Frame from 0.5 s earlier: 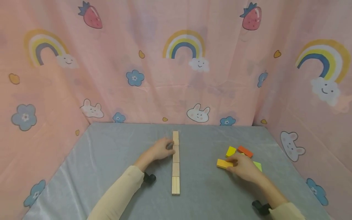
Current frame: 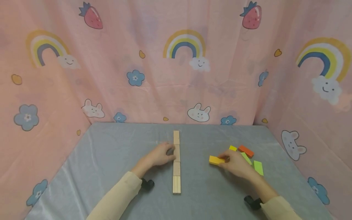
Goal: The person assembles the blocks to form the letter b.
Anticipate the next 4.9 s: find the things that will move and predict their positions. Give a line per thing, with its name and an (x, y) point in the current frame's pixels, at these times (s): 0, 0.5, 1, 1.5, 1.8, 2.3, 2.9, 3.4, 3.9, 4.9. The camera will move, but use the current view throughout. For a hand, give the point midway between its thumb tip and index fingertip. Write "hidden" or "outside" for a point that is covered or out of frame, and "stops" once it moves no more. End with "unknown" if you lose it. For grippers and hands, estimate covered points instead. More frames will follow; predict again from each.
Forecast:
orange-yellow block: (217, 161) (208, 157) (199, 154) (192, 153) (190, 153) (187, 154) stops
left hand: (181, 151) (181, 156) (182, 159) stops
right hand: (222, 161) (214, 157) (205, 154) (199, 152) (195, 152) stops

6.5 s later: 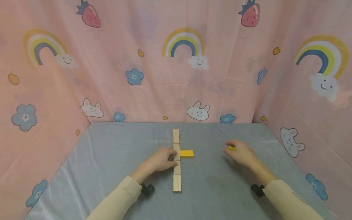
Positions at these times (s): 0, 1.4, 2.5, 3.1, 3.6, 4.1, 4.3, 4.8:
yellow block: (232, 148) (224, 149) (206, 153) (201, 157) stops
right hand: (228, 146) (226, 148) (209, 153) (203, 157) (203, 157) (204, 157) (204, 157) (209, 158)

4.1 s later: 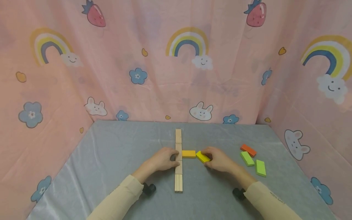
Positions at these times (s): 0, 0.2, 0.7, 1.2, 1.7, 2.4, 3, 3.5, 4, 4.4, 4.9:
green block: (247, 158) (247, 158) (247, 158) (247, 158) (247, 159) (246, 159) (245, 160) (241, 160) (232, 162) (225, 164) (217, 168)
right hand: (206, 157) (207, 158) (211, 159) (221, 162) (236, 158) (250, 156) (248, 158) (243, 160) (234, 162) (227, 164) (220, 168)

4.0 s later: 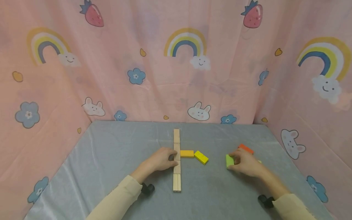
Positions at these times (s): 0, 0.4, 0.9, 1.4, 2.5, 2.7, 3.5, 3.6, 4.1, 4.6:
green block: (230, 161) (223, 163) (215, 168) (212, 169) (208, 171) stops
right hand: (232, 161) (224, 164) (218, 167) (214, 169) (210, 171) (210, 171) (211, 170) (212, 169) (225, 165) (239, 163)

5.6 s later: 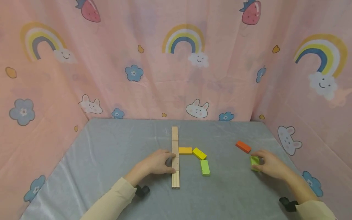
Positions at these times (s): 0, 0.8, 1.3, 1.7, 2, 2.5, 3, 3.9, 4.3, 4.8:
green block: (255, 164) (252, 166) (239, 166) (230, 168) (226, 169) (217, 169) (208, 173) (200, 178) (200, 181) (203, 183)
right hand: (254, 161) (251, 165) (240, 165) (231, 168) (227, 168) (218, 169) (210, 173) (201, 180) (202, 183) (205, 187)

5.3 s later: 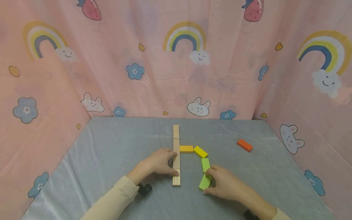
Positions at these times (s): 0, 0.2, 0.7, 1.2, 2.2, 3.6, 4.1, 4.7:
right hand: (209, 186) (210, 185) (208, 185) (208, 184) (228, 160) (252, 142) (251, 145) (247, 146)

